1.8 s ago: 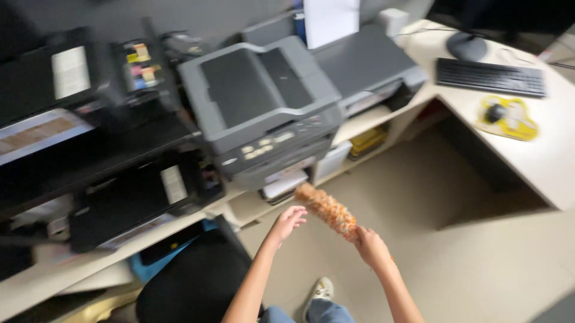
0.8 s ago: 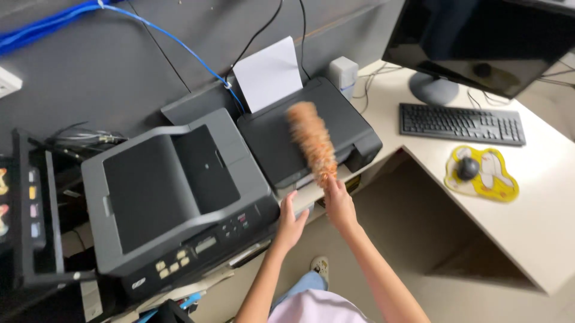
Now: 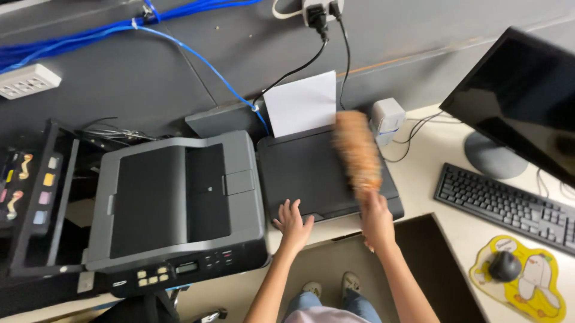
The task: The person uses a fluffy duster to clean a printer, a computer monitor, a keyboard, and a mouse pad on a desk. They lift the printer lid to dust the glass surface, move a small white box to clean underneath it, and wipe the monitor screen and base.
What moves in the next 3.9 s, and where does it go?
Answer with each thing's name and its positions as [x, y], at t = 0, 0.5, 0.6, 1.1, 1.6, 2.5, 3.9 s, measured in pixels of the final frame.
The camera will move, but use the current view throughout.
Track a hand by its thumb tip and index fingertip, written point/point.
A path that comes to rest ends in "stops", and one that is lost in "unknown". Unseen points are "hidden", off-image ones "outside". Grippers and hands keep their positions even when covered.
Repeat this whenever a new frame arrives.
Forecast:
orange and white fluffy duster: [361, 169] [382, 155] [376, 155] [360, 140] [332, 129] [391, 135] [413, 188]
narrow black paper feed flap: [303, 135] [303, 135] [303, 135] [301, 135] [305, 140] [303, 133] [312, 127]
left hand: [312, 219]/[297, 201] [310, 159]/[299, 140] [307, 153]/[295, 135] [297, 144]/[287, 134] [305, 154]/[291, 142] [308, 156]/[298, 138] [337, 205]/[332, 197]
right hand: [359, 203]/[359, 190] [389, 185]/[392, 170] [396, 187]/[393, 170] [395, 169]/[384, 151] [369, 149]/[351, 130] [408, 165]/[407, 153] [437, 234]/[439, 216]

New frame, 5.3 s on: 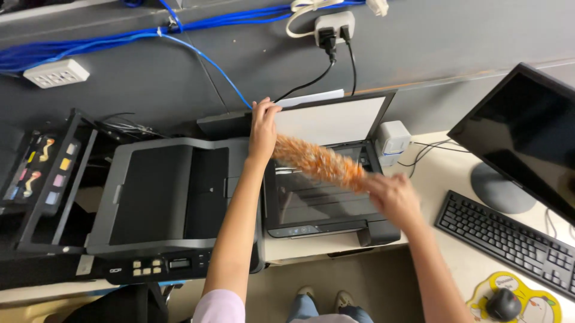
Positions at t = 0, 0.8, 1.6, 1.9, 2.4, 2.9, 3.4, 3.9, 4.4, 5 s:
orange and white fluffy duster: [336, 170] [360, 130] [405, 159] [370, 170] [327, 180] [333, 200] [323, 219] [314, 197] [357, 199] [390, 212]
left hand: [271, 119]/[278, 108] [284, 166]/[280, 151] [329, 194]/[327, 180] [323, 201]/[319, 186] [292, 222]/[273, 207] [282, 220]/[269, 207] [283, 222]/[270, 206] [311, 223]/[297, 202] [319, 227]/[309, 204] [340, 225]/[335, 201]
right hand: [370, 192]/[360, 181] [405, 136]/[388, 128] [442, 188]/[438, 172] [411, 200]/[405, 186] [356, 188]/[351, 181] [378, 207]/[367, 200] [366, 238]/[357, 222] [338, 233]/[336, 217] [367, 244]/[365, 233] [405, 265]/[411, 250]

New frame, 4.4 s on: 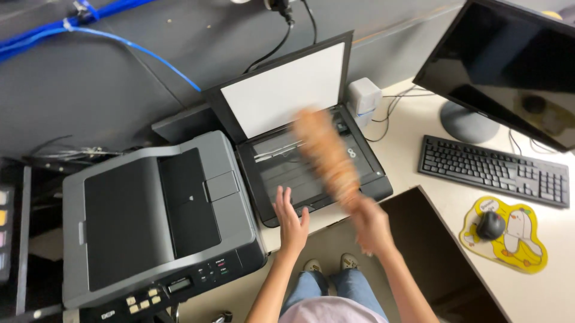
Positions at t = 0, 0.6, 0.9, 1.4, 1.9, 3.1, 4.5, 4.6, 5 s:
orange and white fluffy duster: [336, 170] [371, 175] [366, 173] [345, 132] [359, 144] [347, 195] [356, 196] [357, 199] [369, 218]
black printer scanner lid: [284, 88] [284, 88] [284, 88] [289, 81] [313, 113] [307, 162] [295, 152] stops
left hand: [306, 210]/[290, 189] [326, 202]/[315, 179] [318, 178]/[310, 156] [282, 86]/[273, 58] [296, 124]/[301, 115] [302, 204]/[304, 200] [286, 214]/[286, 210] [283, 207]/[283, 204] [280, 197]/[282, 198]
right hand: [357, 212]/[351, 202] [397, 222]/[399, 206] [378, 222]/[378, 205] [337, 162]/[346, 147] [349, 174]/[361, 160] [369, 243]/[372, 222] [369, 194]/[366, 190] [370, 199]/[367, 195] [394, 227]/[388, 217]

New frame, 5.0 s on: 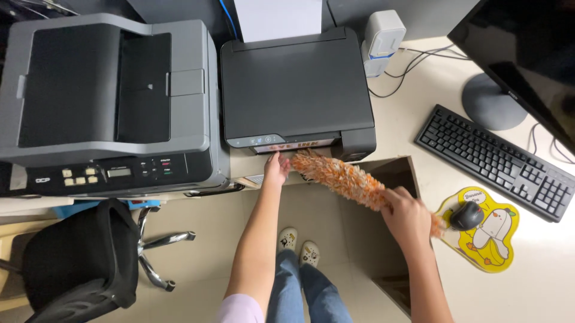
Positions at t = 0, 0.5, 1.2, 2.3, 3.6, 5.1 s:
orange and white fluffy duster: [361, 188] [352, 209] [320, 195] [355, 190] [368, 206] [383, 201]
black printer output tray: [301, 153] [307, 170] [307, 181] [306, 179] [306, 170] [299, 169]
left hand: [276, 149]/[279, 152] [288, 192]/[290, 197] [292, 203]/[287, 203] [309, 200]/[304, 188] [303, 198]/[287, 176] [287, 187]/[286, 189]
right hand: [385, 204]/[383, 192] [382, 235]/[382, 220] [334, 224]/[330, 213] [367, 222]/[370, 205] [410, 214]/[403, 213] [408, 227]/[404, 211]

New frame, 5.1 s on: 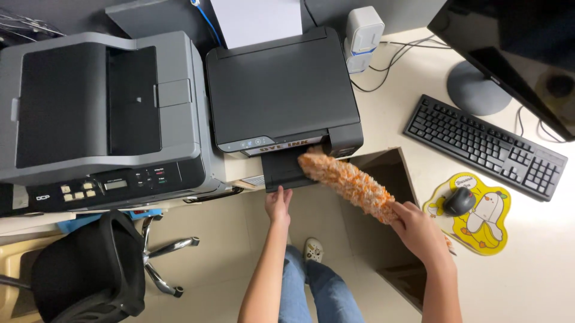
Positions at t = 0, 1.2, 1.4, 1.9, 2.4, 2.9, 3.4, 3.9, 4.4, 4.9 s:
orange and white fluffy duster: [368, 195] [399, 162] [375, 162] [366, 134] [362, 125] [394, 135] [395, 134] [397, 135] [390, 128] [398, 131]
black printer output tray: [289, 170] [286, 155] [286, 155] hidden hidden hidden hidden hidden hidden hidden
small black USB hub: hidden hidden hidden hidden hidden [331, 112] [330, 111] [343, 115] [335, 134] [341, 134]
left hand: [280, 188]/[280, 191] [305, 167]/[311, 163] [320, 167]/[325, 163] [351, 137]/[354, 125] [355, 114]/[359, 103] [345, 128]/[343, 115] [346, 128]/[336, 103] [352, 132]/[342, 119] [343, 134]/[326, 129] [353, 133]/[342, 126]
right hand: [393, 219]/[389, 203] [414, 208]/[416, 185] [388, 209]/[391, 191] [372, 173]/[377, 161] [371, 156]/[374, 146] [408, 168]/[410, 155] [414, 165]/[413, 153] [418, 168]/[417, 155] [415, 150]/[412, 138] [429, 154]/[422, 144]

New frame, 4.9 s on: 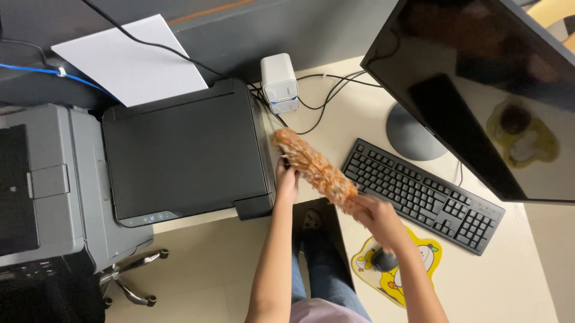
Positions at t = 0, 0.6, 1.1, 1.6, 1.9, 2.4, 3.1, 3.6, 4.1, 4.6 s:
orange and white fluffy duster: [328, 181] [329, 185] [322, 166] [312, 165] [317, 182] [322, 198] [309, 190] [294, 190] [289, 159] [319, 187]
small black USB hub: [286, 161] [289, 147] [289, 147] [287, 139] [288, 139] [288, 139] [287, 135] [293, 132] [289, 144] [287, 156]
left hand: [297, 162]/[288, 151] [293, 157]/[293, 139] [297, 152]/[296, 140] [289, 141]/[299, 139] [286, 136]/[292, 138] [287, 134]/[289, 133] [282, 135]/[289, 133] [289, 136]/[296, 133] [289, 148]/[285, 145] [292, 161]/[282, 157]
right hand: [358, 212]/[352, 197] [354, 231]/[350, 212] [339, 215]/[340, 194] [318, 203]/[322, 185] [334, 227]/[332, 203] [338, 242]/[337, 218] [326, 220]/[323, 205] [299, 222]/[302, 209] [294, 185]/[295, 177] [329, 224]/[332, 210]

